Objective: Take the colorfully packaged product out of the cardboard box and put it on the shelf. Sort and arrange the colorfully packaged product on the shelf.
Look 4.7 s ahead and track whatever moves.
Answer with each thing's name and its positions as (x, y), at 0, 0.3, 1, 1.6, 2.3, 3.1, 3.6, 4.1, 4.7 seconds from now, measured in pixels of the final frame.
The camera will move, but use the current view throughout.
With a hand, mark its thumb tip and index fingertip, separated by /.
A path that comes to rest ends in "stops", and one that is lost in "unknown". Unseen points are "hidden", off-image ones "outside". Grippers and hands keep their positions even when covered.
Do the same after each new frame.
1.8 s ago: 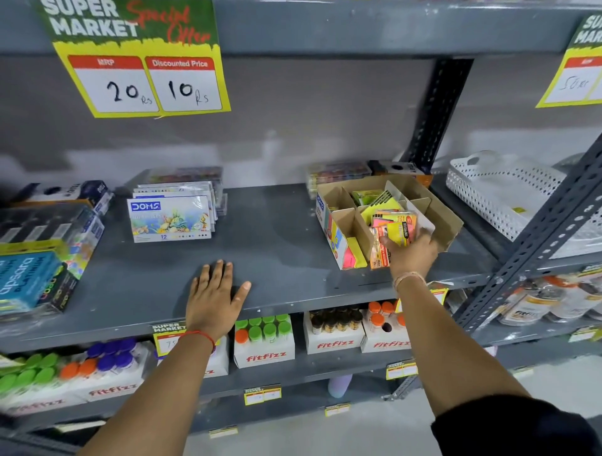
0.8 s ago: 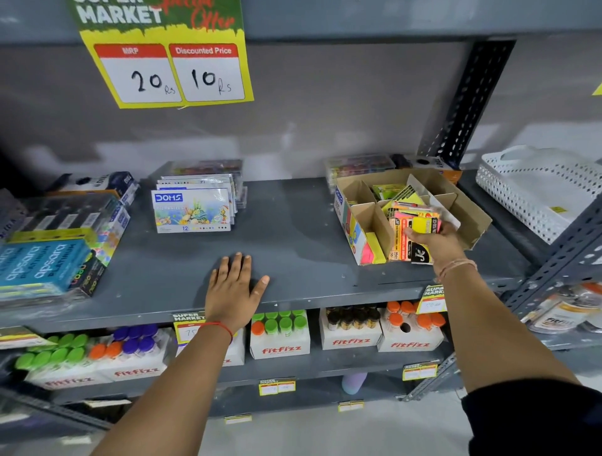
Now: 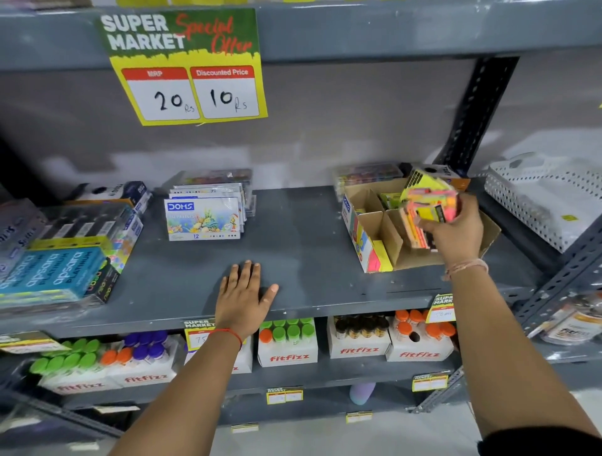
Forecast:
orange sticky note pack with black logo: (425, 226) (350, 230) (336, 265) (302, 231) (265, 248) stops
pink sticky note pack: hidden hidden hidden (330, 262) (330, 262) (319, 250) (305, 224) (300, 227) (300, 227)
yellow sticky note pack: hidden hidden hidden hidden hidden (335, 275) (335, 275) (330, 274) (292, 229)
yellow sticky note pack: (421, 185) (317, 219) (296, 264) (287, 263) stops
left hand: (276, 285)/(256, 260) (271, 282)/(255, 259) (245, 279)/(230, 256) (246, 277)/(235, 255) (246, 279)/(236, 256) (242, 277)/(229, 254) stops
right hand: (414, 219)/(445, 198) (338, 218)/(343, 211) (323, 262)/(326, 225) (307, 245)/(299, 223) (269, 261)/(264, 243) (332, 276)/(323, 239) (316, 238)/(314, 221) (336, 295)/(311, 248) (294, 238)/(283, 233)

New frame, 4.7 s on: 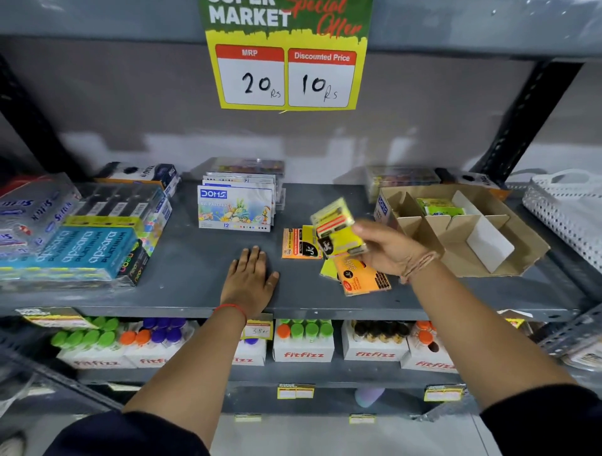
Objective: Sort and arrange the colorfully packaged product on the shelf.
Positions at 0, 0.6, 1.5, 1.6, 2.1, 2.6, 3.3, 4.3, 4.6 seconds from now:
yellow sticky note pack: (337, 228) (296, 278) (296, 278) (296, 278) (296, 278) (296, 278) (296, 278) hidden hidden
orange sticky note pack: (362, 275) (358, 280) (302, 229) (300, 241) stops
pink sticky note pack: hidden hidden (352, 274) (352, 274) (356, 273) (347, 215) (348, 228) stops
yellow sticky note pack: (329, 269) (329, 269) (329, 269) (329, 269) (329, 269) (329, 269) (343, 269) (294, 279) (293, 277)
left hand: (273, 270)/(261, 248) (266, 268)/(262, 246) (266, 267)/(262, 245) (266, 267)/(262, 245) (267, 267)/(264, 246) (267, 267)/(263, 245) (267, 267)/(264, 246) (261, 267)/(258, 247) (260, 267)/(257, 246)
right hand: (344, 238)/(327, 232) (321, 272)/(320, 244) (303, 246)/(302, 219) (302, 256)/(299, 231) (366, 298)/(348, 247) (349, 234)/(347, 203) (343, 289)/(348, 264) (287, 280)/(313, 255) (273, 289)/(304, 270)

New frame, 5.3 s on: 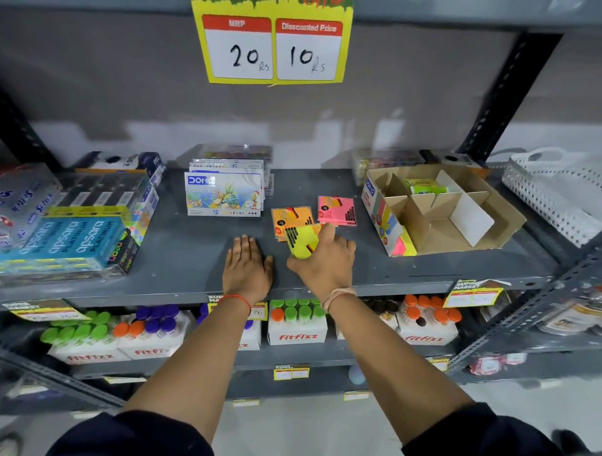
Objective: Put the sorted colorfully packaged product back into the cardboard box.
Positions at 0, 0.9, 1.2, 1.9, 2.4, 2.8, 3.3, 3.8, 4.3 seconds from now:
pink sticky note pack: (337, 210) (337, 210) (337, 210) (333, 210) (338, 220) (370, 172) (443, 216) (446, 231) (449, 235)
yellow sticky note pack: (304, 240) (442, 223) (435, 233) (448, 233) (448, 233) (448, 233) (448, 233) hidden hidden
left hand: (267, 254)/(250, 235) (287, 262)/(266, 243) (286, 263)/(266, 244) (287, 264)/(268, 245) (288, 265)/(269, 244) (299, 270)/(279, 252) (299, 271)/(279, 249) (295, 266)/(280, 247) (285, 276)/(275, 270)
right hand: (289, 256)/(320, 237) (424, 234)/(440, 226) (422, 232)/(433, 238) (346, 237)/(331, 200) (341, 241)/(345, 213) (362, 196)/(382, 169) (426, 232)/(446, 217) (454, 210)/(450, 220) (312, 243)/(299, 196)

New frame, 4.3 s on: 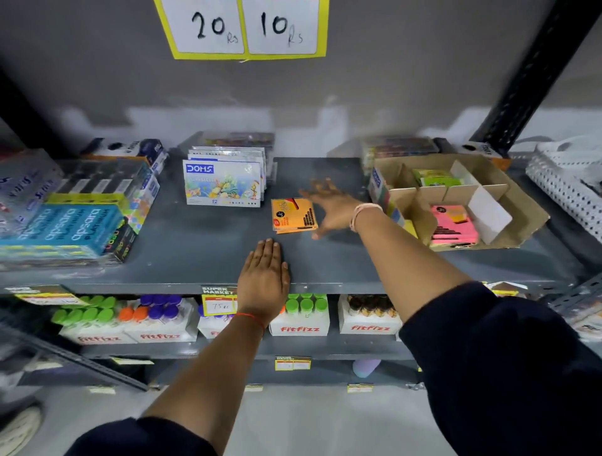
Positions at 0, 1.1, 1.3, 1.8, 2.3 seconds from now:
orange sticky note pack: (293, 214) (340, 187) (387, 160) (464, 206) (452, 213)
left hand: (283, 269)/(274, 263) (305, 259)/(293, 234) stops
right hand: (313, 236)/(301, 186) (333, 211)/(355, 182) (374, 182)/(404, 160) (446, 221)/(471, 213) (456, 218)/(461, 220)

